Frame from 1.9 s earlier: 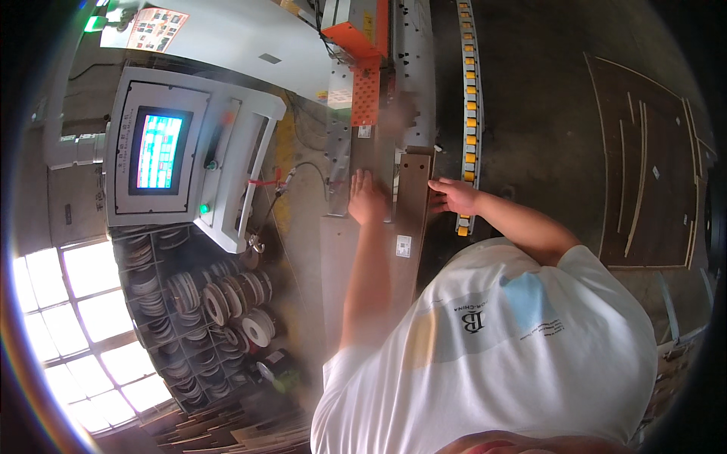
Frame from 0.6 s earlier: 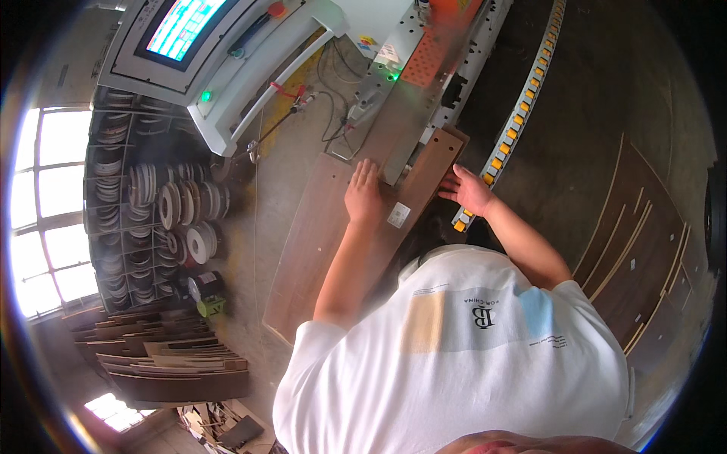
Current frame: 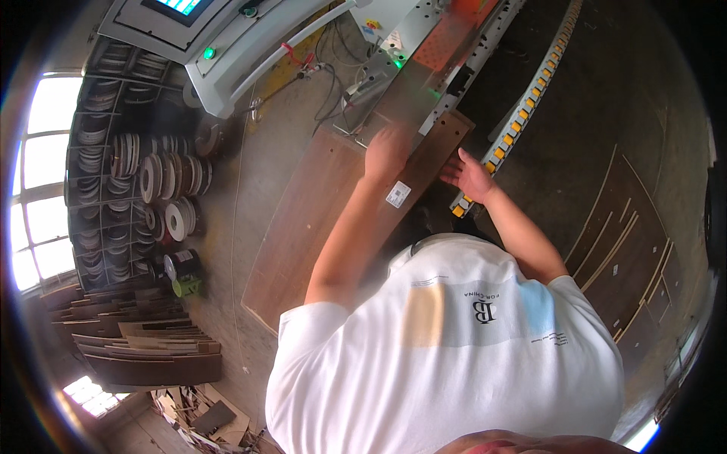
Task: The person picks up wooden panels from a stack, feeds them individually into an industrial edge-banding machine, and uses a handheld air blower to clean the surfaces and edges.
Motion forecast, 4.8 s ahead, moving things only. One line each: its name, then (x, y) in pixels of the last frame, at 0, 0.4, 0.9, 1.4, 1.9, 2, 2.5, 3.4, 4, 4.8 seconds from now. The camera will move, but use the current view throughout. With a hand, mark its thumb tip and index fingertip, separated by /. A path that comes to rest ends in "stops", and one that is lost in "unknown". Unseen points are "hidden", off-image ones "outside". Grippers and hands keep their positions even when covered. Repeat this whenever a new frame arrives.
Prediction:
narrow brown wooden strip: (401, 191) (391, 205) (369, 173) (374, 142) (376, 137) (376, 137) (374, 151) (372, 143) (398, 118) (399, 107)
left hand: (406, 147)/(405, 127) (382, 248)/(374, 225) (370, 195)/(364, 178) (385, 146)/(380, 132) (388, 138)/(383, 126) (387, 138)/(383, 127) (391, 138)/(390, 123) (393, 135)/(389, 124) (420, 96)/(417, 85) (395, 237)/(388, 216)

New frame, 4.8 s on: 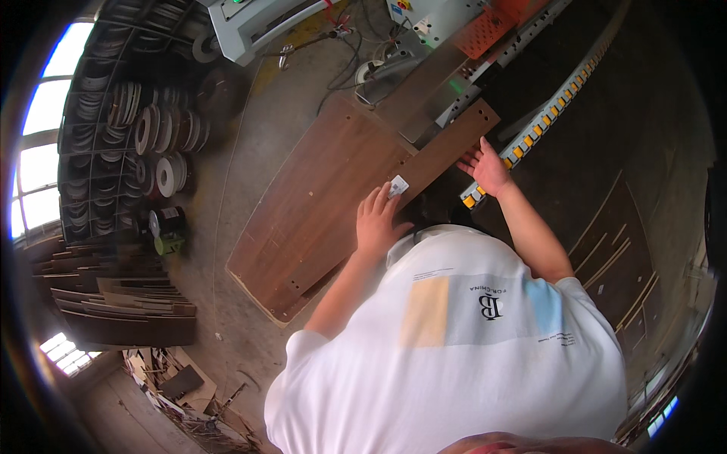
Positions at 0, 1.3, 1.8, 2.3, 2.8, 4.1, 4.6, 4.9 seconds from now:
narrow brown wooden strip: (393, 193) (387, 135) (399, 117) (408, 107) (412, 103) (424, 93) (423, 97) (423, 90)
left hand: (400, 218)/(396, 195) (377, 166)/(383, 152) (406, 119)/(408, 107) (411, 108)/(413, 97) (411, 110)/(408, 95) (431, 91)/(432, 78) (422, 102)/(426, 91) (392, 129)/(397, 117)

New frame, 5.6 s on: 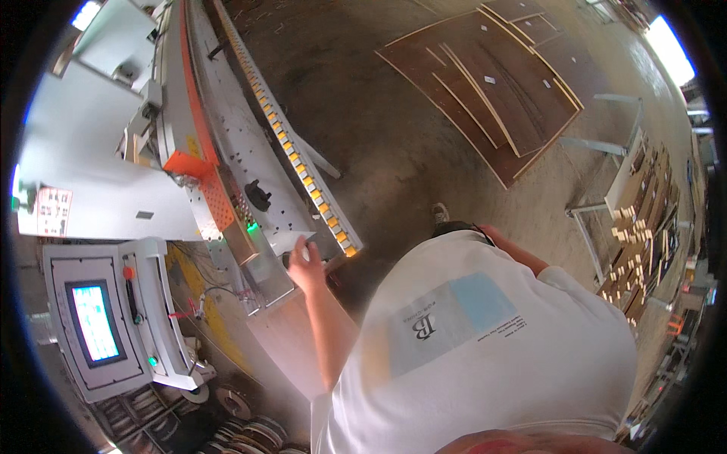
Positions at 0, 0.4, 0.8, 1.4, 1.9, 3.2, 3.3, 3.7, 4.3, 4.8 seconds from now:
long brown panel with drilled holes: (495, 94) (495, 94) (495, 94) (497, 101) (513, 78) (362, 180) (354, 183) (350, 186) (350, 191) (344, 190)
metal air blow gun with hose: (199, 309) (199, 309) (199, 309) (199, 309) (199, 309) (199, 309) (199, 309) (199, 309) (208, 391) (294, 342)
left hand: (311, 244)/(302, 236) (411, 222)/(408, 217) (470, 214)/(463, 211) (463, 252)/(455, 251) (482, 209)/(474, 207) (387, 205)/(387, 205) (357, 224)/(361, 226) (219, 314)/(216, 322) (205, 379)/(206, 381) (300, 339)/(295, 351)
right hand: (471, 231)/(469, 229) (482, 225)/(480, 228) (504, 209)/(502, 212) (517, 159)/(512, 168) (533, 129)/(527, 129) (458, 112)/(450, 125) (449, 109)/(443, 121) (442, 105)/(440, 116) (447, 111)/(446, 118) (444, 114)/(441, 119)

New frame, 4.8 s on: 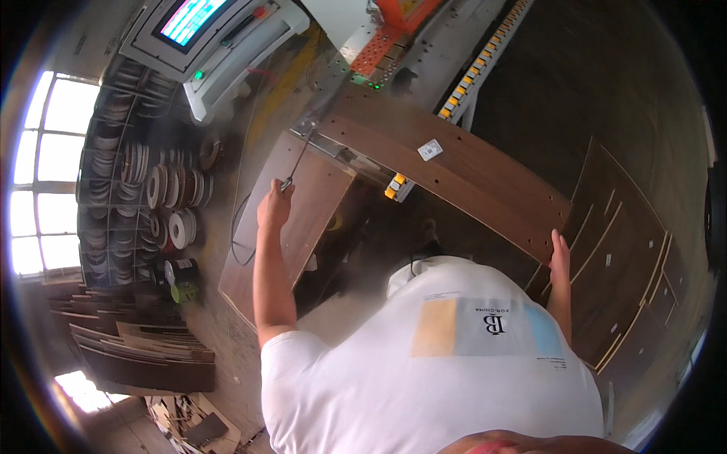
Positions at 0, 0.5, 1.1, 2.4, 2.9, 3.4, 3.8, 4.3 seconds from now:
long brown panel with drilled holes: (449, 161) (450, 167) (449, 163) (442, 163) (452, 146) (480, 104) (502, 87) (576, 19)
metal air blow gun with hose: (286, 184) (429, 281) (383, 263) (374, 177) (387, 147) (415, 88) (435, 106) (411, 210)
left hand: (293, 186)/(281, 187) (414, 283)/(409, 271) (383, 268)/(371, 259) (390, 179)/(391, 172) (402, 152)/(402, 144) (428, 94)/(429, 90) (446, 117)/(431, 120) (408, 222)/(404, 217)
right hand: (557, 231)/(552, 230) (566, 234)/(551, 233) (556, 229)/(551, 227) (543, 233)/(529, 230) (555, 210)/(542, 208) (574, 159)/(564, 164) (589, 150)/(580, 150) (554, 222)/(550, 212)

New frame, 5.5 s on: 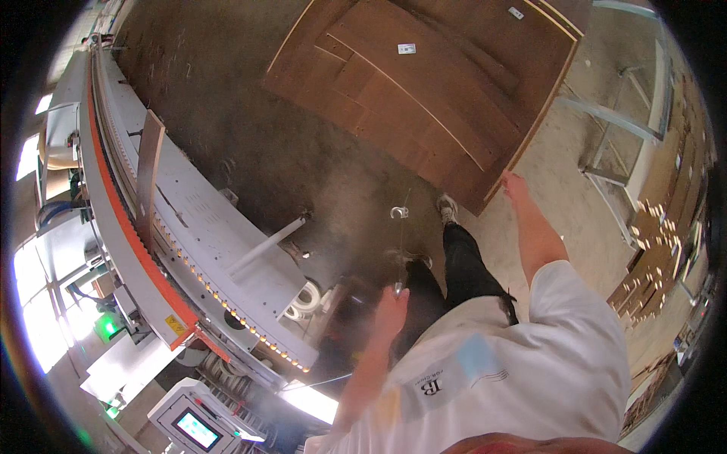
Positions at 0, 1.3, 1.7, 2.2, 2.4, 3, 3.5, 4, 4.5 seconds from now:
wider long brown panel: (429, 77) (419, 119) (312, 249) (321, 333) (312, 342) (292, 292) (293, 295) (286, 301) (291, 313)
metal air blow gun with hose: (398, 288) (368, 279) (310, 335) (316, 367) (315, 372) (316, 401) (384, 355) (337, 403) (377, 358)
left hand: (409, 295)/(399, 296) (376, 284)/(384, 264) (311, 339)/(310, 311) (313, 368)/(311, 349) (314, 372)/(312, 358) (315, 399)/(326, 401) (385, 363)/(383, 357) (335, 399)/(348, 400) (380, 362)/(375, 354)
right hand: (504, 169)/(502, 173) (550, 210)/(531, 194) (506, 265)/(474, 249) (403, 302)/(391, 286) (392, 293)/(387, 289) (326, 216)/(335, 200) (343, 202)/(351, 186) (337, 217)/(347, 200) (350, 231)/(360, 220)

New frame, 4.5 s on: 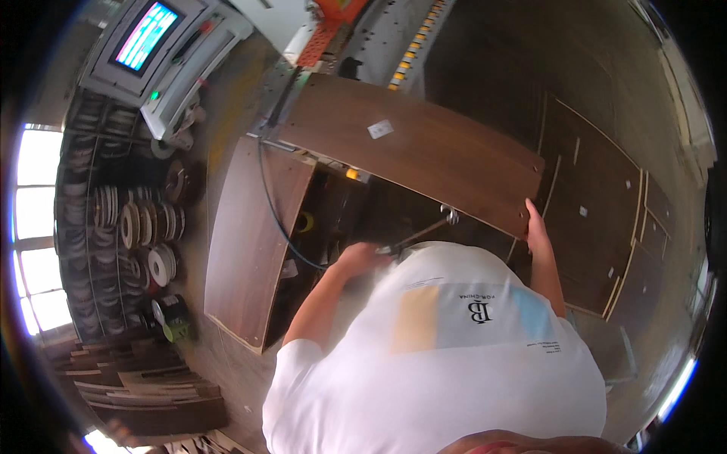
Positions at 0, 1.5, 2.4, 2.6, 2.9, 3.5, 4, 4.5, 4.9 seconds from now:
wider long brown panel: (411, 145) (432, 65) (459, 6) stops
large broad brown panel: (580, 216) (580, 216) (580, 216) (580, 216) (580, 216) (580, 216) (580, 216) (582, 219) (605, 226)
metal air blow gun with hose: (384, 251) (402, 96) (208, 114) (216, 106) (224, 105) hidden hidden hidden hidden
left hand: (387, 257)/(381, 246) (413, 95)/(413, 96) (214, 110)/(211, 111) (224, 97)/(222, 101) (235, 98)/(236, 103) (462, 200)/(464, 199) (443, 248)/(441, 244) (472, 247)/(467, 245) (518, 232)/(516, 235)
right hand: (526, 199)/(519, 201) (523, 111)/(514, 118) (512, 201)/(508, 207) (506, 241)/(508, 242) (491, 249)/(493, 250) (506, 265)/(504, 267) (527, 253)/(520, 261) (527, 252)/(522, 262) (533, 254)/(524, 256)

